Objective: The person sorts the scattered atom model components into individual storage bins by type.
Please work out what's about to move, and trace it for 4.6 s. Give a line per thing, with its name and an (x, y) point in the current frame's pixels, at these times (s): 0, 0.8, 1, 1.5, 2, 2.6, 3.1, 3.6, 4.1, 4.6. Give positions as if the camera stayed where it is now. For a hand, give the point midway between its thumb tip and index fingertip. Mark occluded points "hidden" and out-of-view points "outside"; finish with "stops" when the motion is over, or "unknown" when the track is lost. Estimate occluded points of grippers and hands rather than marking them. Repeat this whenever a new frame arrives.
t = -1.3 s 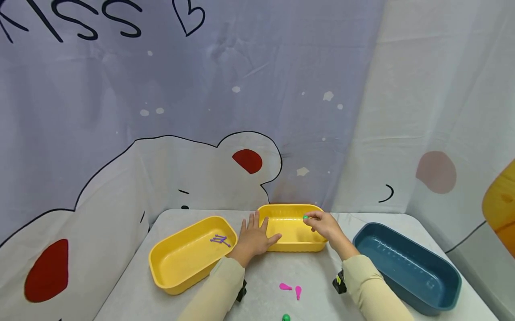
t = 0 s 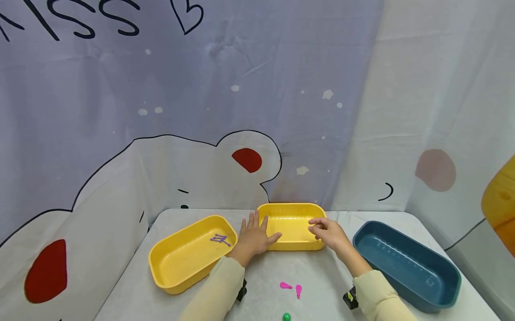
right hand: (306, 225) (302, 248) (300, 255) (293, 276) (289, 295) (286, 310) (284, 314) (283, 317) (286, 317) (288, 315)

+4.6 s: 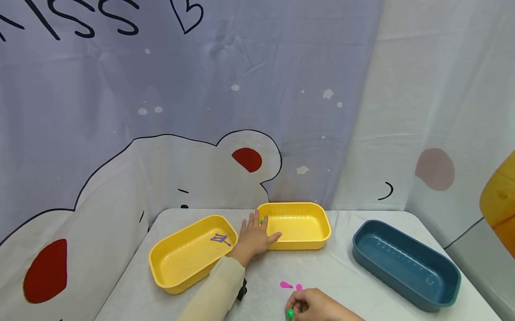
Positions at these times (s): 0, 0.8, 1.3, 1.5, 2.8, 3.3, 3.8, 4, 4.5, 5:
small green ball: (291, 314) (295, 294) (299, 273) (302, 263) (305, 237) (304, 227) (305, 223) (305, 220) (307, 217) (310, 217)
right hand: (288, 314) (292, 294) (295, 273) (297, 265) (300, 238) (299, 228) (302, 221) (302, 220) (304, 217) (306, 215)

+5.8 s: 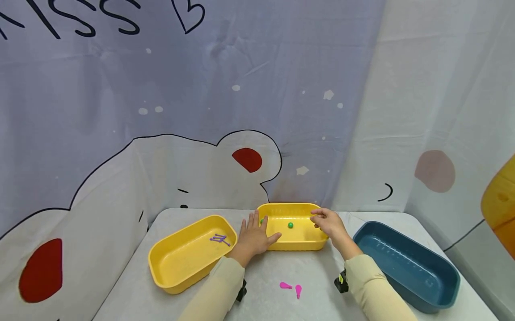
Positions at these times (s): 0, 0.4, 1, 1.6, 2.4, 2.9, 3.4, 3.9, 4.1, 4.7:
right hand: (308, 215) (310, 216) (320, 221) (333, 230) (358, 244) (379, 255) (400, 266) (419, 268) stops

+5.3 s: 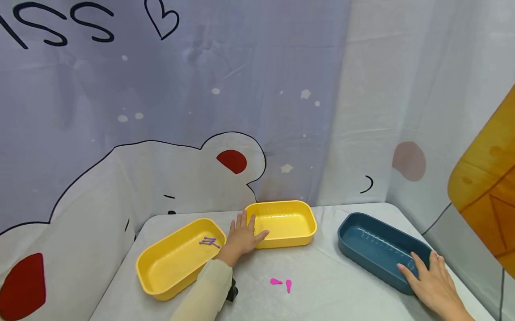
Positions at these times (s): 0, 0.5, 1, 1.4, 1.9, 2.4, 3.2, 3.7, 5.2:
pink teardrop-shaped model piece: (276, 282) (276, 282) (276, 282) (276, 282) (276, 282) (276, 282) (276, 282) (277, 281) (284, 273)

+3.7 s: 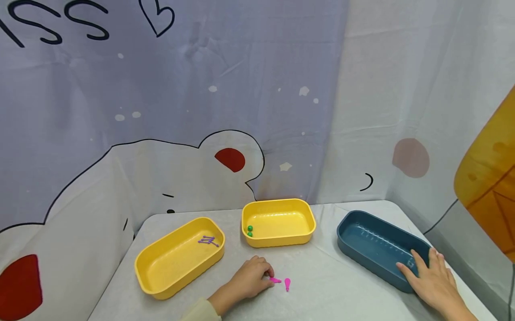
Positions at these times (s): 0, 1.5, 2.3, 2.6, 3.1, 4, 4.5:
pink teardrop-shaped model piece: (275, 280) (283, 272) (305, 262) (314, 258) (327, 248) (351, 234) (355, 234)
left hand: (270, 280) (277, 273) (298, 264) (308, 260) (319, 250) (342, 235) (346, 233)

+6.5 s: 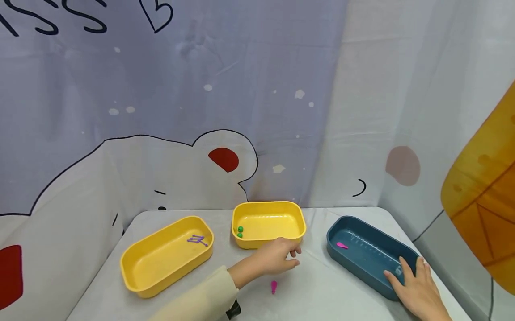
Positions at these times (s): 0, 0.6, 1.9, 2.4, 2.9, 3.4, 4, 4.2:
pink teardrop-shaped model piece: (274, 286) (274, 286) (274, 289) (279, 287) (301, 273) (319, 261) (346, 252) (351, 250)
left hand: (296, 258) (275, 276) (268, 285) (274, 283) (293, 270) (312, 259) (336, 250) (341, 248)

